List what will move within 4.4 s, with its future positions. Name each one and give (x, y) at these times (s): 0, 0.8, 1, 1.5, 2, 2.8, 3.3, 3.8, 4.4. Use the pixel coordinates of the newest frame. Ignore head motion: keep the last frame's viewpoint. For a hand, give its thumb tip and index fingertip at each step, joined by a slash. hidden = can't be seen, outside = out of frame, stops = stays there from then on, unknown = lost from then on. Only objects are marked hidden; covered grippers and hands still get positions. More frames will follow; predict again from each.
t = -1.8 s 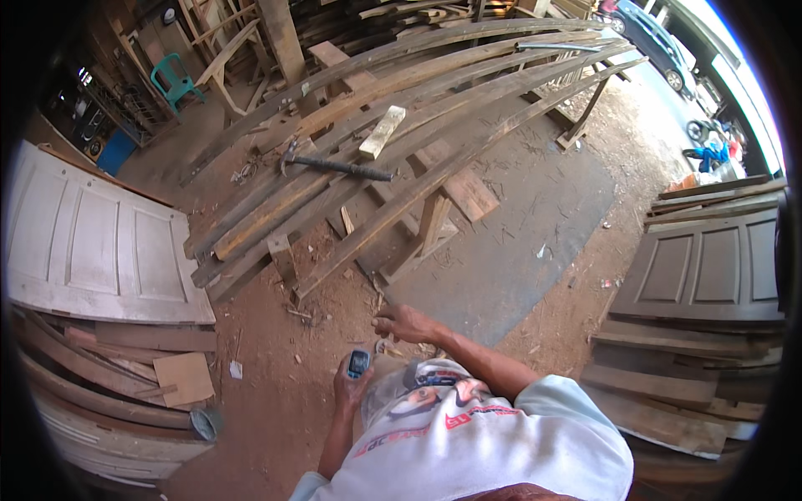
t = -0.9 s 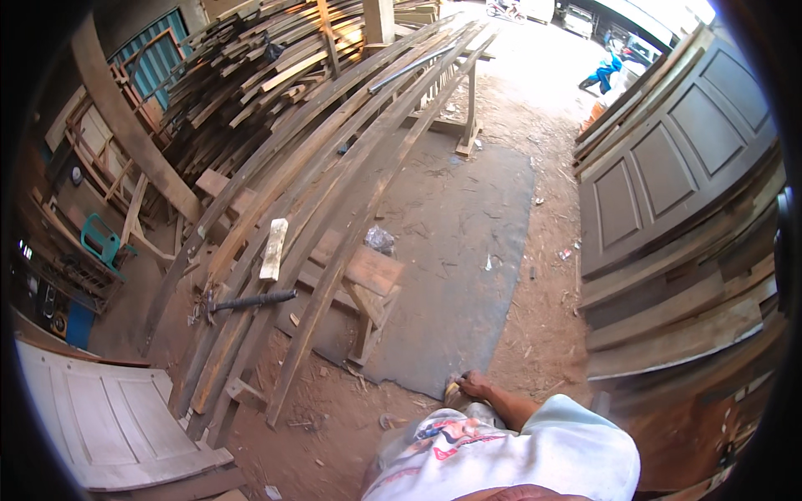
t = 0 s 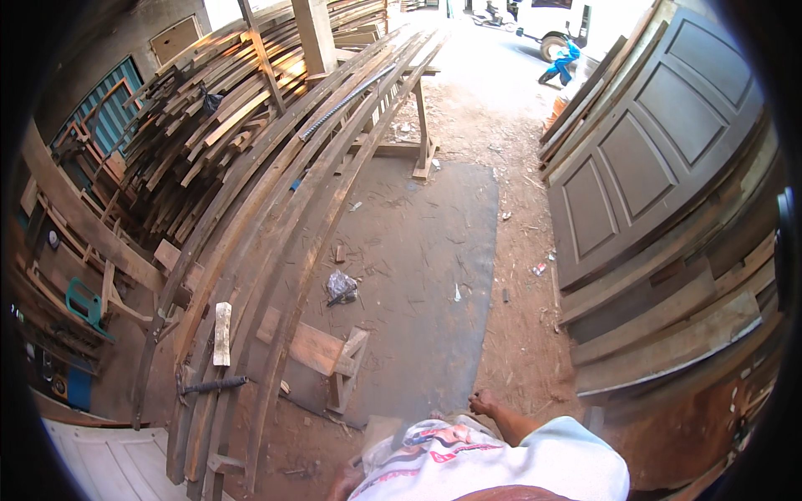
left hand: (369, 460)/(364, 457) (344, 435)/(344, 434) (352, 430)/(352, 428) (392, 402)/(389, 400) (391, 390)/(387, 390) (379, 392)/(377, 393) (367, 408)/(367, 408) (383, 399)/(378, 400) (399, 386)/(396, 391)
right hand: (468, 397)/(470, 403) (448, 378)/(454, 381) (455, 369)/(460, 372) (486, 324)/(489, 330) (485, 334)/(488, 341) (475, 350)/(479, 354) (463, 355)/(468, 357) (470, 350)/(474, 352) (490, 321)/(493, 325)

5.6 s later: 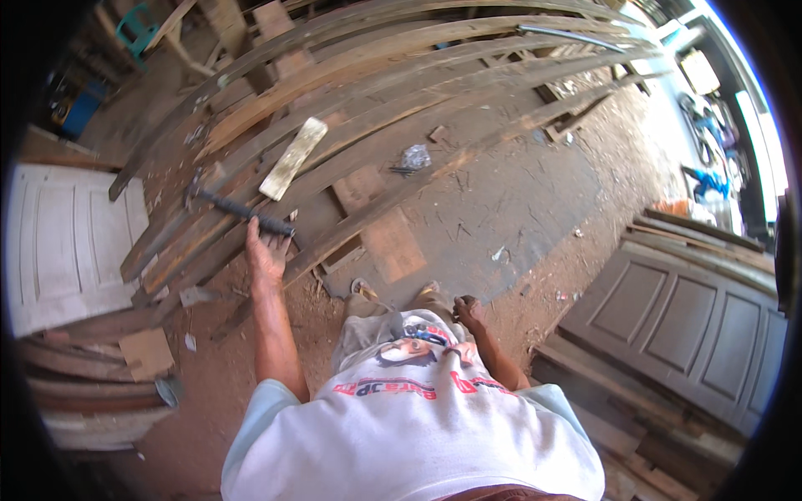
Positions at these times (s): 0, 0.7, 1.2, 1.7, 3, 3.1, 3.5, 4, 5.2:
claw hammer with black handle: (241, 210) (253, 197) (483, 287) (528, 308) (497, 276) (488, 277) (450, 247) (384, 114) (354, 111)
long narrow weathered wooden plank: (457, 160) (457, 160) (457, 160) (505, 129) (446, 160) (434, 169) (431, 172) (425, 175) (509, 147)
left hand: (251, 216)/(264, 216) (302, 233)/(301, 240) (430, 310)/(422, 291) (337, 235)/(323, 212) (324, 259)/(301, 238) (320, 268)/(297, 249) (306, 273)/(275, 240) (317, 271)/(300, 249) (355, 229)/(329, 208)
right hand: (456, 298)/(455, 304) (470, 288)/(466, 293) (508, 251)/(482, 248) (552, 287)/(533, 283) (497, 241)/(489, 248) (489, 243)/(483, 250) (443, 226)/(445, 232) (381, 103)/(386, 89) (546, 241)/(548, 241)

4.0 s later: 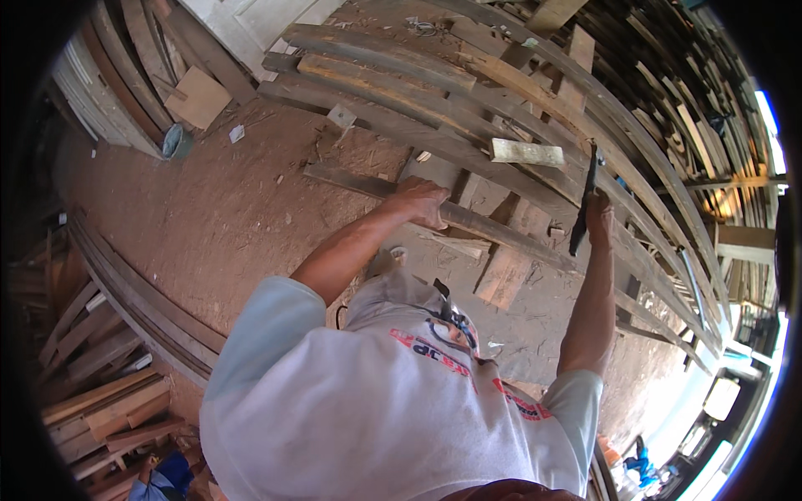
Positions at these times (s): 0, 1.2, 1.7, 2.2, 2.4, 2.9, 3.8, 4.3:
claw hammer with black handle: (586, 200) (574, 178) stops
long narrow weathered wooden plank: (551, 256) (602, 298) (622, 312) (622, 312) (622, 312) (638, 332) (587, 322) (596, 308)
left hand: (441, 227)/(443, 198) (502, 237)/(501, 205) (559, 269)/(547, 256) (599, 275)/(588, 265) (634, 299)/(626, 286) (641, 332)/(632, 313) (618, 331)/(625, 316) (622, 324)/(626, 306)
right hand: (589, 191)/(597, 186) (557, 373)/(554, 374) (554, 389)/(546, 385) (608, 367)/(599, 367) (636, 359)/(628, 357) (661, 354)/(653, 353) (663, 344)/(655, 336) (667, 336)/(658, 327)

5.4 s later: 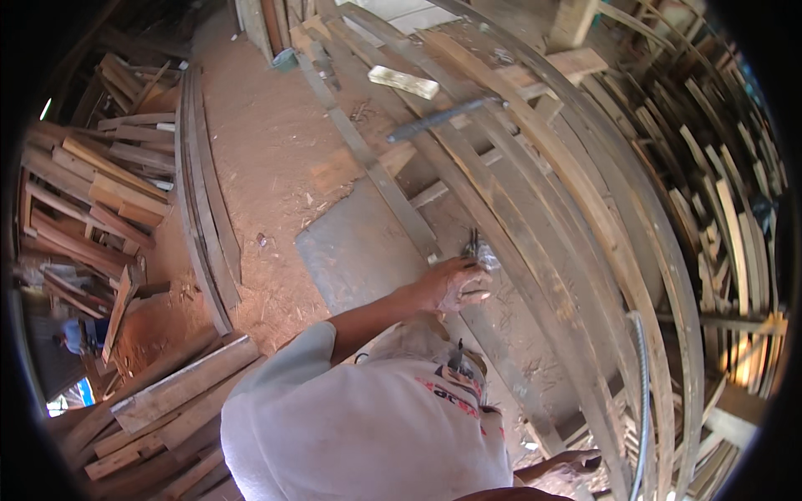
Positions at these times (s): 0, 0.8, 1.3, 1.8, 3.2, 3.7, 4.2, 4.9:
claw hammer with black handle: (441, 116) (441, 116) (441, 116) (473, 91) (414, 87) (449, 110) (301, 23) (289, 29)
small pale wooden block: (403, 83) (403, 83) (403, 83) (403, 83) (416, 94) (338, 73) (298, 70) (302, 74)
left hand: (484, 298)/(487, 278) (410, 227)/(408, 214) (319, 163)/(320, 155) (299, 179)/(299, 169) (401, 98)/(408, 77) (322, 83)/(322, 82) (288, 80)/(288, 70) (292, 82)/(294, 69)
right hand: (602, 447)/(597, 454) (564, 320)/(570, 319) (417, 156)/(413, 128) (448, 81)/(456, 77) (424, 36)/(426, 54) (486, 42)/(488, 63) outside outside/(274, 5)

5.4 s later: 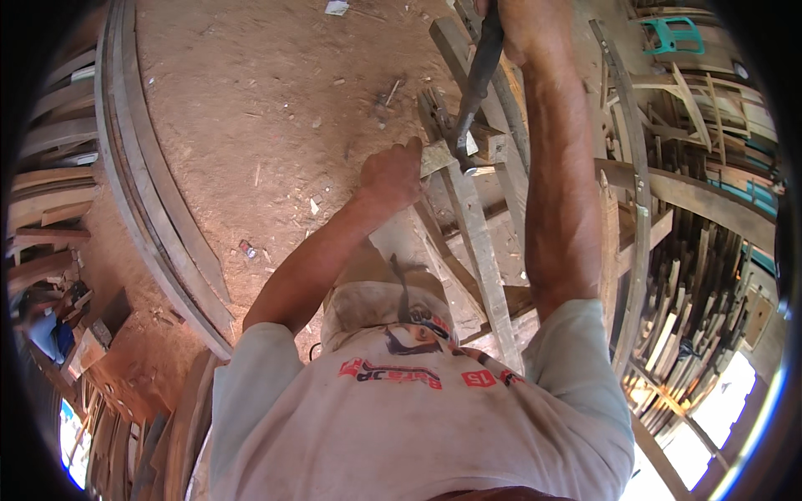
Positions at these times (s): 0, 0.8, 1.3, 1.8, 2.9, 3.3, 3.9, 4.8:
claw hammer with black handle: (481, 73) (562, 192) (551, 187) (562, 180) (527, 418) (479, 464) (482, 438) (546, 259)
small pale wooden block: (437, 157) (442, 149) (443, 147) (446, 176) (469, 346) (470, 402) (555, 328) (539, 243)
left hand: (414, 179)/(409, 156) (422, 171)/(429, 116) (424, 175)/(429, 117) (413, 182)/(434, 118) (425, 319)/(467, 314) (442, 388)/(472, 382) (523, 304)/(548, 283) (437, 92)/(427, 96)
right hand: outside (616, 178)/(604, 179) (611, 210)/(604, 204) (631, 156)/(609, 165) (551, 436)/(538, 424) (502, 460)/(490, 458) (513, 444)/(499, 437) (605, 253)/(585, 250)

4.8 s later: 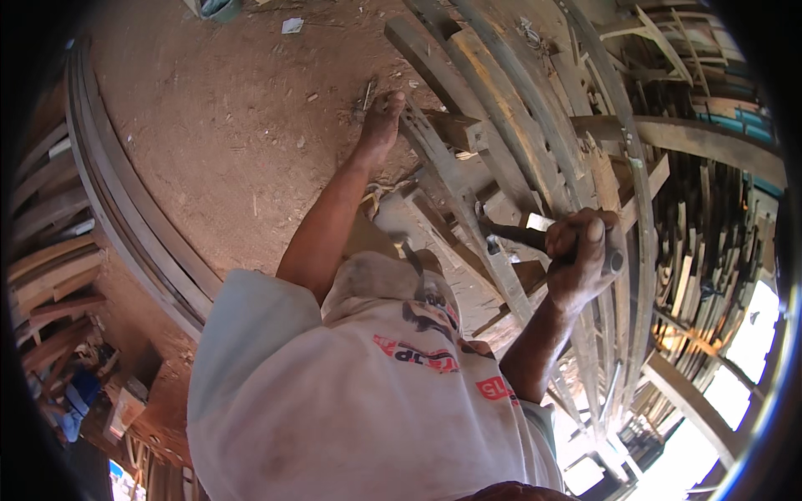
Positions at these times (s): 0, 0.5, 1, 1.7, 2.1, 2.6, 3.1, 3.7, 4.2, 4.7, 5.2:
claw hammer with black handle: (539, 239) (521, 205) (417, 43) (396, 39) (429, 36) (405, 37) (399, 53) (340, 14) (393, 51) (417, 54) (470, 75)
left hand: (403, 91)/(396, 96) (399, 88)/(400, 96) (406, 103)/(413, 117) (409, 108)/(417, 116) (401, 106)/(415, 117) (406, 106)/(417, 117) (401, 103)/(415, 114) (405, 101)/(421, 112) (406, 103)/(417, 114) (409, 108)/(416, 116) (413, 105)/(423, 111)
right hand: (596, 222)/(577, 221) (568, 170)/(555, 167) outside/(402, 9) outside/(372, 4) outside/(439, 2) outside outside (309, 16)/(340, 23) outside/(362, 2) outside/(388, 2) (522, 41)/(511, 39)

